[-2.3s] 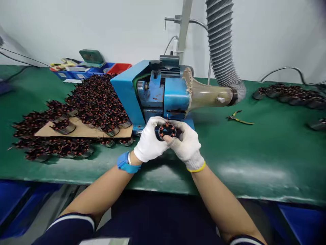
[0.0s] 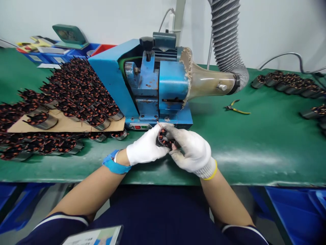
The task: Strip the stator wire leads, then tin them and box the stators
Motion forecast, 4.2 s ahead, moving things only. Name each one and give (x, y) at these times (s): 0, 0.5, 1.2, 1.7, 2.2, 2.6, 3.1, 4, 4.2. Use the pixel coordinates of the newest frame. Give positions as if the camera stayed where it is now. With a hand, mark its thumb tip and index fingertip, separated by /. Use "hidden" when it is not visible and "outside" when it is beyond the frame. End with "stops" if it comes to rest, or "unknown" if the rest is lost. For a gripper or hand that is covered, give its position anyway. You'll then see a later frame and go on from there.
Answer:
copper-wound stator: (166, 138) (163, 132) (156, 128) (168, 138) (164, 134) (164, 123) (165, 123) (165, 128) (165, 122)
left hand: (170, 147)/(175, 128) (173, 139)/(163, 122) (170, 135)/(158, 119) (172, 141)/(170, 125) (173, 138)/(163, 124) (170, 126)/(163, 115) (170, 127)/(164, 115) (170, 132)/(165, 115) (170, 126)/(164, 110)
right hand: (173, 149)/(163, 126) (181, 136)/(183, 120) (196, 123)/(195, 114) (181, 125)/(173, 125) (181, 122)/(176, 119) (172, 109)/(169, 109) (174, 110)/(170, 109) (172, 114)/(168, 114) (172, 107)/(170, 108)

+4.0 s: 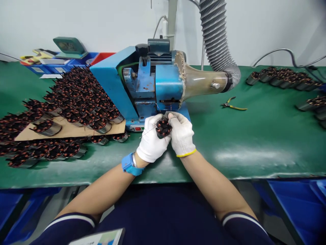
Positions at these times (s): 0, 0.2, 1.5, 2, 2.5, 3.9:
copper-wound stator: (164, 128) (163, 122) (132, 144) outside hidden hidden
copper-wound stator: hidden hidden hidden hidden (21, 167) (166, 112)
left hand: (169, 132)/(163, 115) (168, 126)/(162, 111) (127, 145)/(140, 138) outside (36, 164)/(19, 159) (174, 121)/(167, 109)
right hand: (169, 114)/(166, 114) (169, 107)/(167, 108) (158, 129)/(152, 132) unknown

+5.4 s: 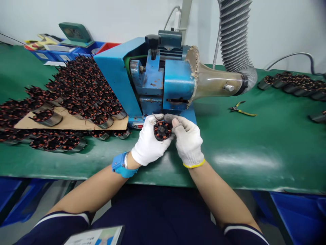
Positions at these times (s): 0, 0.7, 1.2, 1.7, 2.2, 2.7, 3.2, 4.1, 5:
copper-wound stator: (162, 130) (168, 119) (165, 131) (168, 133) (166, 134) (164, 133) (168, 119) (168, 119) (164, 131)
left hand: (171, 135)/(163, 117) (175, 122)/(164, 111) (178, 143)/(170, 121) (174, 147)/(173, 121) (171, 143)/(166, 123) (171, 137)/(162, 123) (172, 124)/(167, 109) (174, 123)/(167, 109) (176, 136)/(166, 118)
right hand: (173, 120)/(166, 118) (174, 103)/(169, 108) (173, 143)/(180, 116) (181, 133)/(177, 128) (188, 126)/(185, 123) (174, 121)/(168, 121) (174, 102)/(169, 106) unknown

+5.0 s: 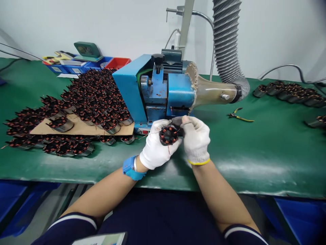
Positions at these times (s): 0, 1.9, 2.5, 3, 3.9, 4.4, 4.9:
copper-wound stator: (169, 135) (172, 127) (64, 176) outside hidden hidden hidden
copper-wound stator: hidden hidden hidden hidden (154, 141) (177, 131) (176, 128)
left hand: (179, 140)/(170, 124) (177, 134)/(172, 121) (76, 182)/(79, 163) (9, 157)/outside (155, 151)/(156, 147) (186, 141)/(177, 119) (185, 136)/(174, 114)
right hand: (185, 116)/(179, 120) (178, 118)/(176, 118) (161, 136)/(161, 139) (158, 135)/(161, 138) (150, 157)/(153, 129) (169, 136)/(181, 120) (167, 134)/(179, 117)

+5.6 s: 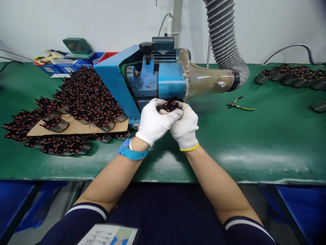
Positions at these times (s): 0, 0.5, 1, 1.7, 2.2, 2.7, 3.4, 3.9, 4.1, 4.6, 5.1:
copper-wound stator: (169, 108) (170, 107) (160, 118) (163, 127) (165, 118) (167, 127) (165, 125) (166, 129) (169, 131) (168, 117) (168, 119)
left hand: (180, 113)/(169, 106) (181, 114)/(169, 106) (169, 123)/(162, 108) unknown
right hand: (160, 112)/(172, 102) (162, 112)/(173, 103) (168, 122)/(168, 108) (170, 112)/(167, 111) (171, 102)/(169, 104) (175, 109)/(172, 109) (169, 140)/(170, 118) (190, 115)/(184, 114) (175, 116)/(171, 115) (171, 101)/(168, 104) unknown

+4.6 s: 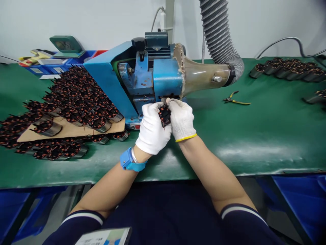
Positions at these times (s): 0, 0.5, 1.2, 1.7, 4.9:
copper-wound stator: (165, 115) (165, 117) (169, 134) (162, 130) hidden
left hand: (169, 122)/(163, 104) (170, 125)/(164, 108) (181, 145)/(174, 125) (175, 136)/(163, 119) (86, 162)/(76, 156)

